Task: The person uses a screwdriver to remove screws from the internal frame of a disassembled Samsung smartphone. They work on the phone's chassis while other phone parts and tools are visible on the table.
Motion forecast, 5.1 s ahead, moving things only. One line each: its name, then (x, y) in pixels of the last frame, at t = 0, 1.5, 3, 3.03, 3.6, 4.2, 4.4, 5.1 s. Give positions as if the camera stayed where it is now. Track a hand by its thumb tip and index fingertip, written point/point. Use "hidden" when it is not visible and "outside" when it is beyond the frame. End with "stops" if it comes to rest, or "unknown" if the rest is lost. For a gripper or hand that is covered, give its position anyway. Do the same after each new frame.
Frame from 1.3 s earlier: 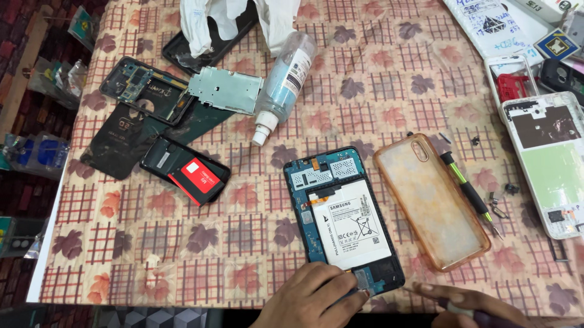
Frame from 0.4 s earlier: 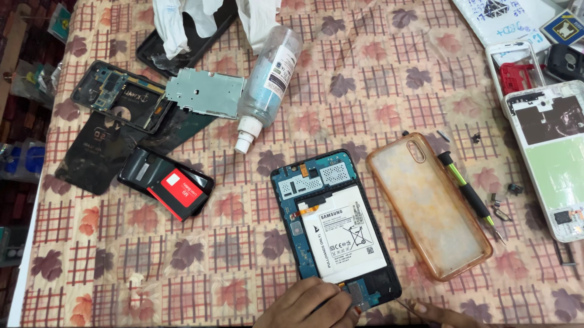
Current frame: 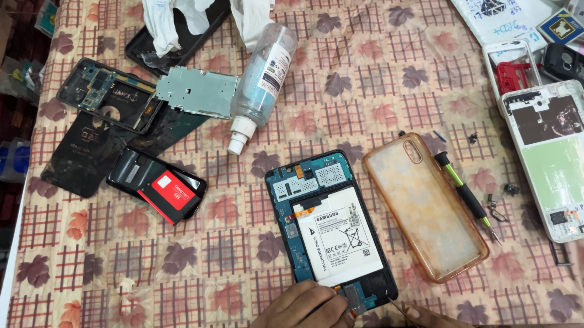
purple and white screwdriver: (411, 320) (386, 321) (383, 321) (383, 320) (378, 318) (385, 325) outside outside
left hand: (351, 318)/(342, 320) (346, 320)/(344, 320) (345, 321)/(341, 322) (345, 321)/(341, 322) (346, 323)/(343, 323) (342, 327)/(342, 324) stops
right hand: (412, 311)/(396, 303) (397, 315)/(385, 308) (393, 318)/(384, 312) (394, 319)/(384, 312) (394, 320)/(384, 311) (395, 323)/(386, 316) (400, 320)/(391, 313) outside/(419, 323)

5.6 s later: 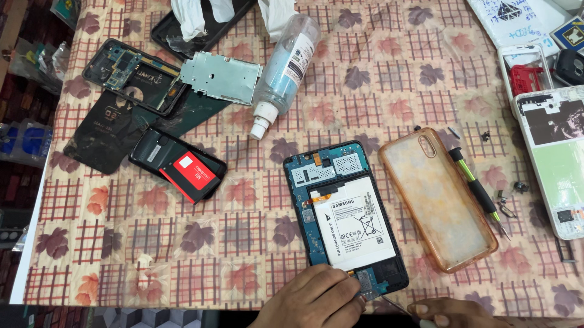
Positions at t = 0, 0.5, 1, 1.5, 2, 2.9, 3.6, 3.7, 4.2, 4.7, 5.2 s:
purple and white screwdriver: (426, 323) (436, 321) (497, 304) (535, 186) (439, 175) (440, 186) (427, 219) (431, 219) (422, 205) (396, 194) (389, 162)
left hand: (352, 314)/(354, 305) (366, 310)/(356, 285) (354, 310)/(366, 291) (355, 310)/(362, 295) (349, 301)/(367, 292) (339, 304)/(346, 298) (322, 281)/(313, 242) (323, 283)/(308, 233) (322, 284)/(306, 243) (322, 285)/(309, 255) (323, 283)/(311, 257)
right hand: (438, 315)/(425, 308) (446, 308)/(428, 298) (473, 287)/(476, 264) (484, 193)/(539, 167) (432, 198)/(485, 159) (431, 204)/(485, 167) (417, 236)/(468, 187) (414, 237)/(460, 190) (413, 224)/(468, 182) (390, 213)/(444, 170) (378, 179)/(435, 131)

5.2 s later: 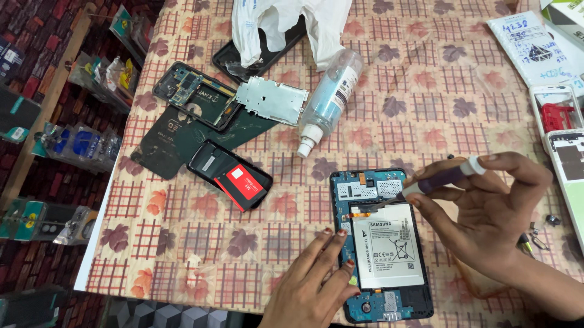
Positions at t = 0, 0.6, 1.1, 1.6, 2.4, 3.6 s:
purple and white screwdriver: (433, 182) (423, 154) (450, 152) (470, 139) (378, 134) (374, 141)
right hand: (419, 198)/(481, 157) (414, 170)/(472, 135) (442, 167)/(508, 127) (471, 153)/(508, 105) (370, 150)/(404, 109) (375, 158)/(397, 123)

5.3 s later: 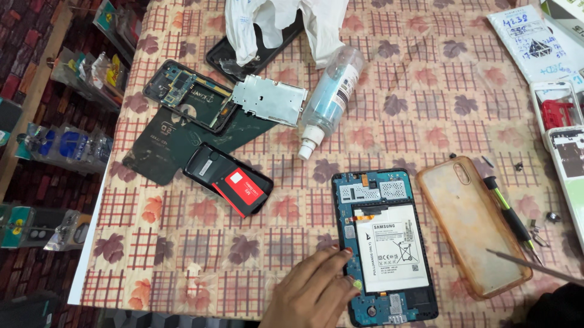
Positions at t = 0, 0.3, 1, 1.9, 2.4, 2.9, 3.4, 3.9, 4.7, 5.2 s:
purple and white screwdriver: hidden (556, 280) (512, 164) (508, 174) (512, 160) (531, 162) (517, 165) (513, 164) (508, 172) (539, 203)
left hand: (355, 292)/(343, 281) (335, 279)/(334, 271) (319, 302)/(313, 297) (331, 311)/(323, 287) (330, 316)/(322, 286) (333, 312)/(329, 282) (338, 317)/(332, 283) outside/(398, 311) outside/(384, 303) (392, 327)/(381, 301)

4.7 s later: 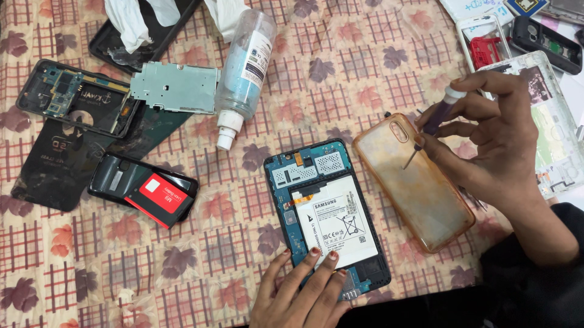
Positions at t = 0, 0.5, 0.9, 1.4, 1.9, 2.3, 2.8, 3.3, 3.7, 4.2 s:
purple and white screwdriver: (433, 123) (464, 152) (430, 270) (500, 235) (480, 232) (477, 230) (506, 253) (447, 320) (432, 318) (428, 319)
left hand: (346, 306)/(336, 276) (344, 300)/(331, 276) (343, 301)/(337, 278) (343, 303)/(343, 281) (343, 305)/(343, 282) (345, 305)/(343, 283) (339, 303)/(340, 280) (345, 306)/(351, 274) (354, 303)/(354, 272) (351, 293)/(352, 275)
right hand: (430, 138)/(470, 82) (447, 171)/(484, 127) (412, 285)/(474, 245) (463, 226)/(560, 248) (454, 223)/(530, 236) (452, 223)/(537, 243) (461, 244)/(529, 253) (453, 315)/(446, 298) (445, 321)/(439, 305) (441, 315)/(440, 309)

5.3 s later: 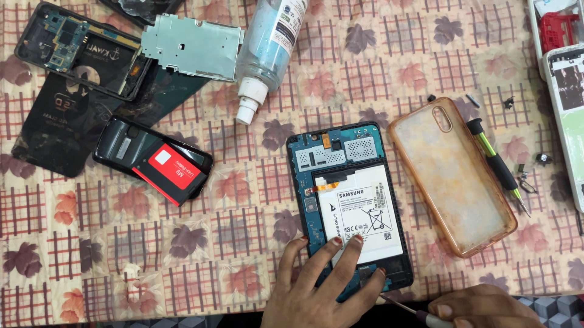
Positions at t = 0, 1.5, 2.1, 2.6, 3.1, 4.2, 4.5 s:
purple and white screwdriver: (440, 323) (401, 320) (401, 309) (398, 301) (403, 310) (406, 304) (403, 295)
right hand: (456, 308)/(452, 313) (420, 327)/(416, 319) outside/(413, 320) outside/(420, 318) outside/(420, 320) outside/(424, 315) (440, 316)/(418, 294)

